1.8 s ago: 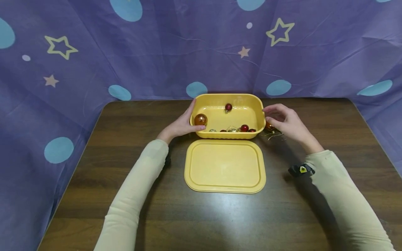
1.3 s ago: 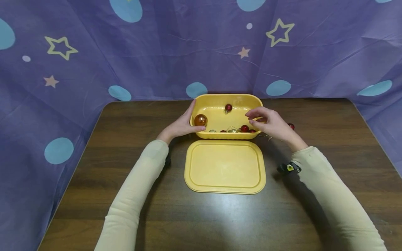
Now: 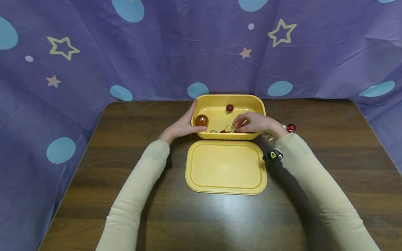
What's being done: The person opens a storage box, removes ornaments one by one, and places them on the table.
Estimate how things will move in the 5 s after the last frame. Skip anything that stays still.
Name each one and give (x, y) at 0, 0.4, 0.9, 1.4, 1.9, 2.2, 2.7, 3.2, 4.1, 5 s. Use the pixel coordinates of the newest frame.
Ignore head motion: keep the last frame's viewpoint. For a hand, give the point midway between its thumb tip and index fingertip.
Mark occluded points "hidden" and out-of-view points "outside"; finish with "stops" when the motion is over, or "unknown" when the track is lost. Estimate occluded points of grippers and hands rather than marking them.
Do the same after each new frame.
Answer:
small red ball ornament: (238, 130) (233, 131) (230, 128) (236, 116) (247, 111) (255, 110) (269, 113) (283, 117) (301, 128) (300, 129)
right hand: (231, 129) (228, 131) (226, 126) (231, 117) (242, 110) (250, 110) (263, 112) (276, 116) (296, 126) (297, 128)

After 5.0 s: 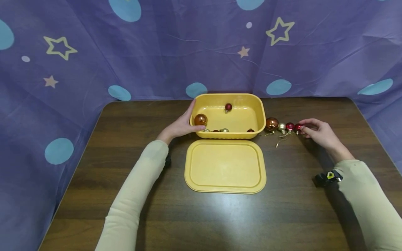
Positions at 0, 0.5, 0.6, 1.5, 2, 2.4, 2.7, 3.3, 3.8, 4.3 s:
small red ball ornament: (251, 130) (251, 130) (251, 130) (251, 130) (251, 130) (251, 130) (251, 130) (251, 130) (239, 131) (227, 131)
right hand: (296, 127) (300, 123) (300, 121) (282, 113) (266, 116) (251, 117) (241, 120) (234, 122) (230, 125) (224, 130)

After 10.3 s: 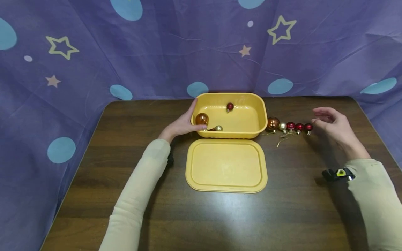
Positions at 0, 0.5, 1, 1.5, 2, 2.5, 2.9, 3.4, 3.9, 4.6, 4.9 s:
right hand: (307, 116) (286, 112) (261, 111) (235, 114) (221, 118) (208, 118) (200, 116) (198, 117) (196, 116) (199, 114) (204, 114)

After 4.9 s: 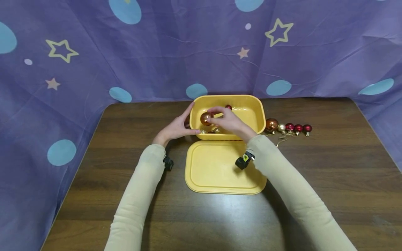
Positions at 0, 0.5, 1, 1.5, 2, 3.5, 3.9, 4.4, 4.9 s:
large copper ball ornament: (207, 119) (215, 118) (227, 117) (244, 116) (257, 115) (276, 139) stops
right hand: (203, 116) (212, 115) (224, 113) (242, 113) (255, 112) (274, 138) (273, 139) (272, 139) (278, 133)

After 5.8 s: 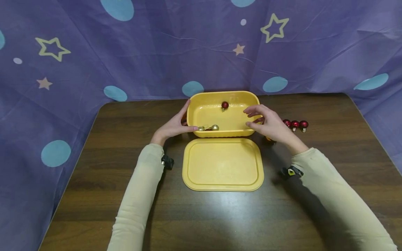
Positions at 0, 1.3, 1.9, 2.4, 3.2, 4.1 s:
small gold ball ornament: (215, 128) (215, 128) (214, 127) (220, 122) (234, 118) (253, 117)
right hand: (241, 118) (210, 125) (209, 126) (214, 121) (227, 119) (249, 117)

